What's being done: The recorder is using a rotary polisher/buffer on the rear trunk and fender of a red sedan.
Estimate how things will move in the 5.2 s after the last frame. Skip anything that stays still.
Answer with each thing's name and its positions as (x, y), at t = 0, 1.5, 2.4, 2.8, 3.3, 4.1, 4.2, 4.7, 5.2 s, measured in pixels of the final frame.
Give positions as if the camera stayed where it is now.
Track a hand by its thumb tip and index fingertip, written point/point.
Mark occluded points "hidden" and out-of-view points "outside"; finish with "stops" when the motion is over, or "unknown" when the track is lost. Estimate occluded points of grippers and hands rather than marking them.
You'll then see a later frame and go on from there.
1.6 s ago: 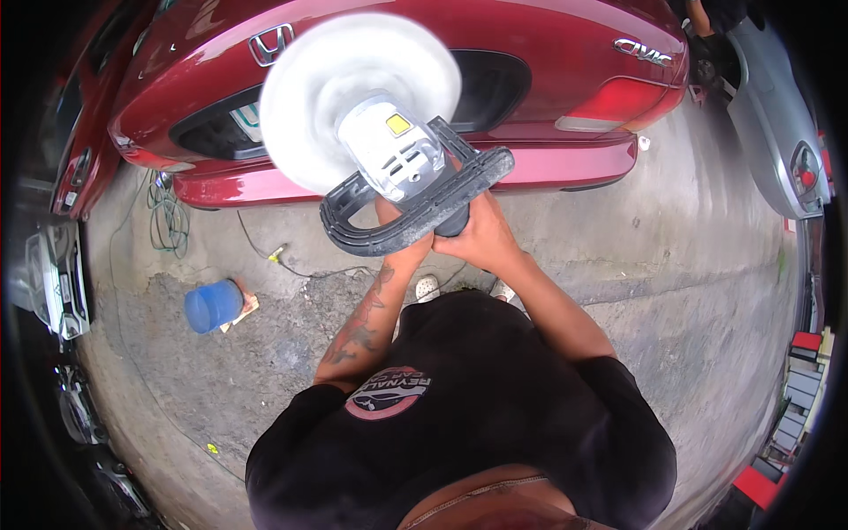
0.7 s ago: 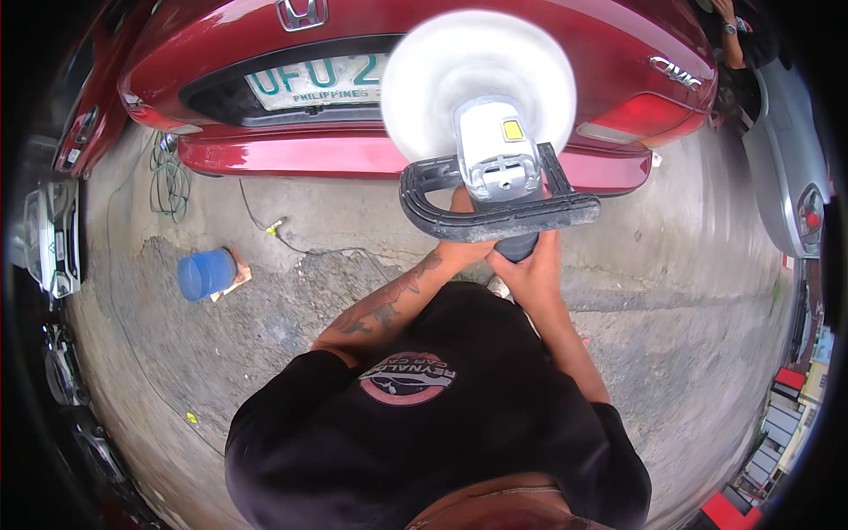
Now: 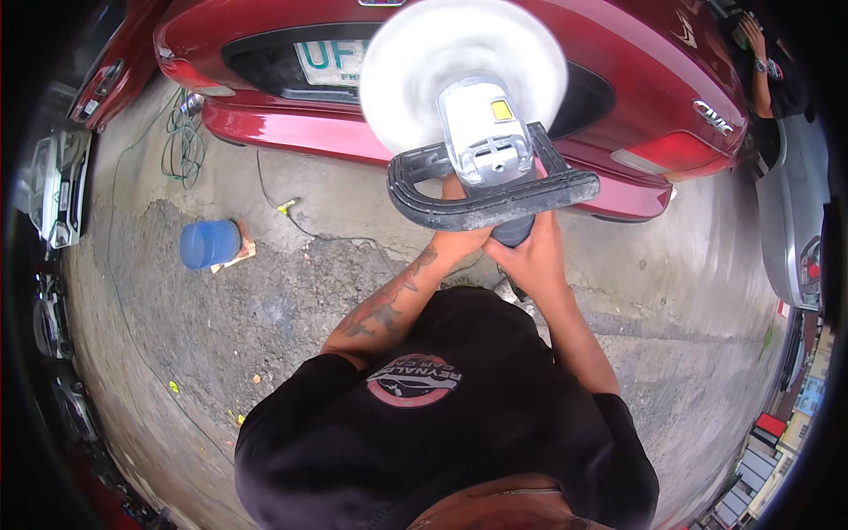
rotary polisher with white pad: (486, 143) (507, 163) (451, 133) (401, 93) (602, 178) (673, 204) (692, 212) (615, 189) (656, 139)
left hand: (513, 198)/(506, 169) (522, 210)/(515, 181) (479, 176)/(469, 155) (441, 142)/(433, 123) (584, 223)/(592, 189) (671, 249)/(670, 233) (691, 255)/(688, 238) (614, 242)/(609, 220) (657, 170)/(632, 151)
right hand: (485, 229)/(528, 166) (501, 241)/(550, 191) (468, 216)/(512, 153) (437, 207)/(484, 122) (552, 228)/(589, 209) (645, 271)/(671, 238) (663, 269)/(688, 247) (626, 272)/(655, 225) (656, 272)/(686, 184)

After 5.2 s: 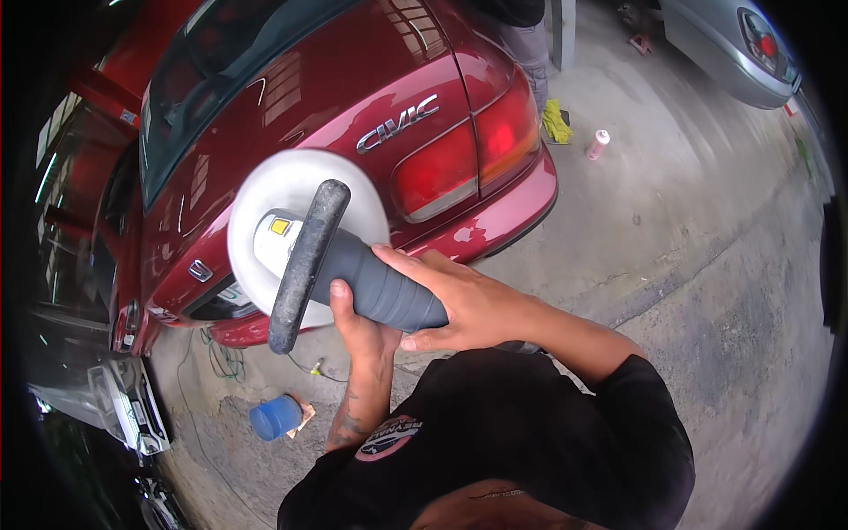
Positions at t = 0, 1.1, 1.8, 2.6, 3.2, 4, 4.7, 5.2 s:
rotary polisher with white pad: (311, 258) (490, 218) (333, 300) (186, 315) (270, 327) (229, 304) (335, 273) (488, 222)
left hand: (330, 277)/(366, 242) (524, 257)/(516, 236) (383, 320)/(372, 297) (203, 331)/(216, 298) (312, 333)/(303, 317) (261, 320)/(262, 292) (382, 307)/(379, 285) (517, 265)/(519, 244)
right hand: (410, 341)/(385, 242) (517, 307)/(539, 241) (370, 355)/(356, 300) (235, 356)/(209, 302) (316, 365)/(292, 314) (285, 362)/(277, 290) (379, 349)/(398, 276) (486, 306)/(533, 247)

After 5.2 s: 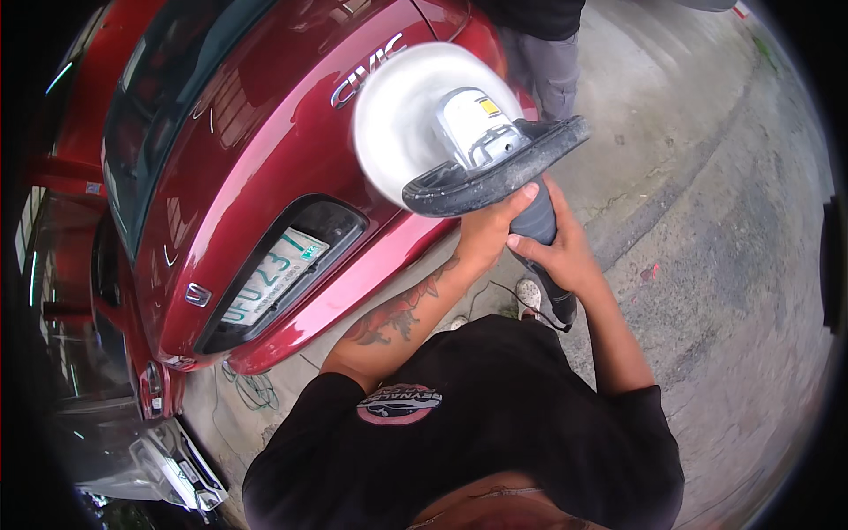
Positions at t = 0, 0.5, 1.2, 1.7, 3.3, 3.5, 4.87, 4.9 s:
rotary polisher with white pad: (486, 148) (422, 212) (378, 266) (433, 229) (427, 198) (411, 222) (357, 158) (373, 143)
left hand: (530, 184)/(525, 165) (465, 257)/(444, 224) (393, 315)/(379, 292) (451, 264)/(434, 236) (434, 259)/(426, 230) (440, 277)/(417, 251) (379, 188)/(415, 146) (398, 165)/(432, 133)
right hand: (510, 237)/(540, 166) (451, 284)/(464, 218) (381, 327)/(386, 289) (419, 282)/(413, 255) (441, 270)/(450, 224) (446, 288)/(451, 243) (466, 253)/(434, 147) (480, 238)/(454, 130)

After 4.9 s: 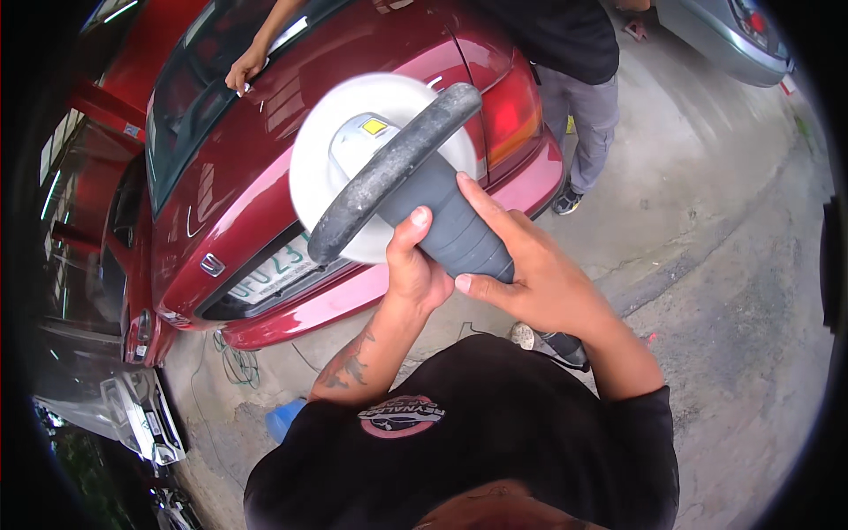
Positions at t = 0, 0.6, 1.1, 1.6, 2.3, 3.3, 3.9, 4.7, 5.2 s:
rotary polisher with white pad: (398, 178) (518, 185) (335, 266) (372, 272) (279, 327) (291, 276) (311, 275) (418, 236) (543, 172)
left hand: (413, 202)/(453, 176) (552, 220)/(548, 199) (385, 289)/(384, 267) (415, 302)/(399, 286) (287, 340)/(303, 310) (311, 313)/(307, 286) (335, 318)/(358, 274) (449, 287)/(455, 256) (569, 214)/(566, 198)
right hand: (471, 279)/(469, 180) (532, 276)/(561, 208) (392, 332)/(381, 263) (425, 350)/(418, 290) (356, 359)/(333, 318) (380, 362)/(387, 326) (414, 353)/(421, 320) (460, 342)/(471, 320) (537, 317)/(549, 305)

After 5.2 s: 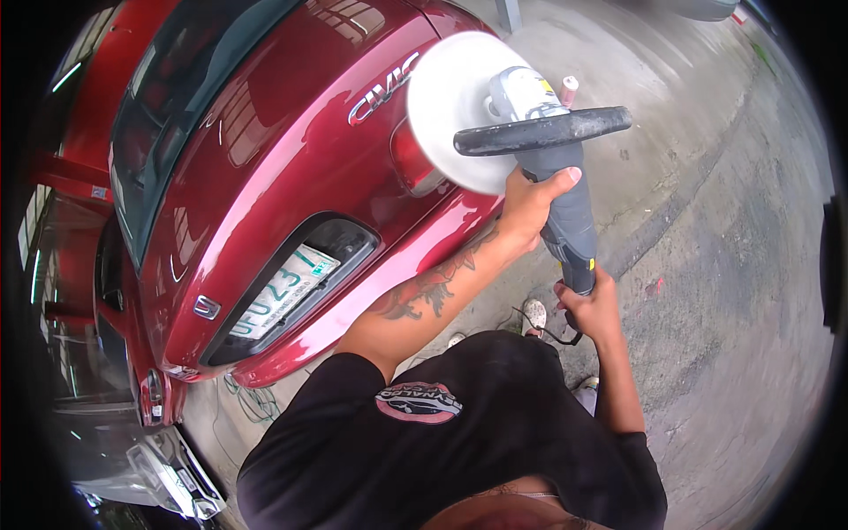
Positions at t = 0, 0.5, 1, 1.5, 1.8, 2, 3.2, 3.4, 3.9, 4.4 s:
rotary polisher with white pad: (533, 135) (397, 248) (375, 276) (394, 296) (372, 305) (397, 295) (383, 324) (400, 305) (475, 234) (472, 271)
left hand: (572, 171)/(563, 157) (463, 287)/(456, 241) (434, 311)/(421, 283) (438, 331)/(415, 312) (405, 363)/(392, 335) (422, 337)/(403, 314) (404, 359)/(376, 331) (421, 339)/(397, 308) (495, 268)/(484, 252) (505, 291)/(501, 286)
right hand: (557, 285)/(565, 271) (503, 326)/(502, 300) (427, 326)/(429, 261) (410, 349)/(417, 293) (385, 363)/(391, 308) (394, 358)/(397, 311) (384, 383)/(376, 370) (393, 361)/(385, 344) (468, 290)/(464, 272) (491, 309)/(496, 265)

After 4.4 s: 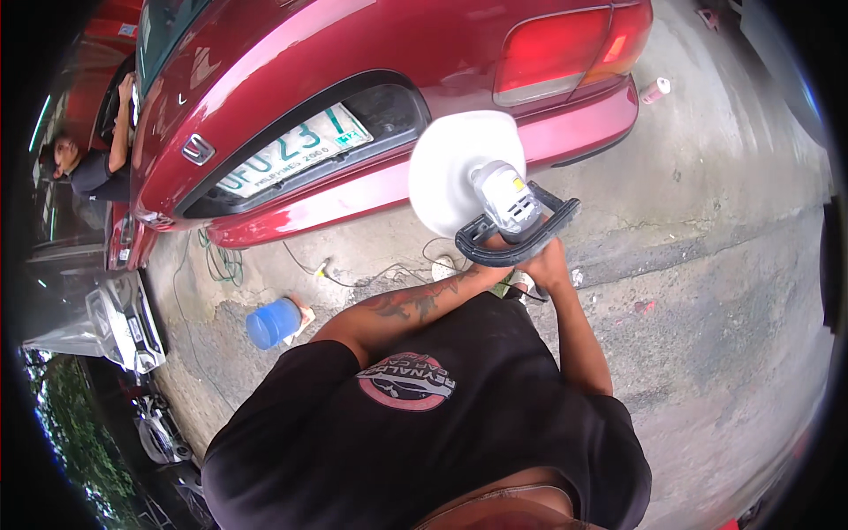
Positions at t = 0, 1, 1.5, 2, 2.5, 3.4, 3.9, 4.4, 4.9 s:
rotary polisher with white pad: (504, 204) (346, 232) (273, 245) (203, 252) (275, 221) (229, 206) (316, 165) (525, 195) (629, 168)
left hand: (528, 241)/(525, 233) (368, 220)/(369, 214) (281, 233)/(286, 227) (210, 246)/(215, 234) (325, 233)/(311, 225) (264, 240)/(288, 185) (329, 196)/(364, 139) (554, 202)/(551, 188) (654, 180)/(652, 184)
right hand: (507, 251)/(529, 210) (384, 245)/(367, 204) (311, 246)/(289, 215) (245, 264)/(220, 224) (316, 268)/(290, 208) (304, 277)/(293, 188) (432, 280)/(448, 223) (590, 288)/(589, 256) (671, 269)/(673, 242)

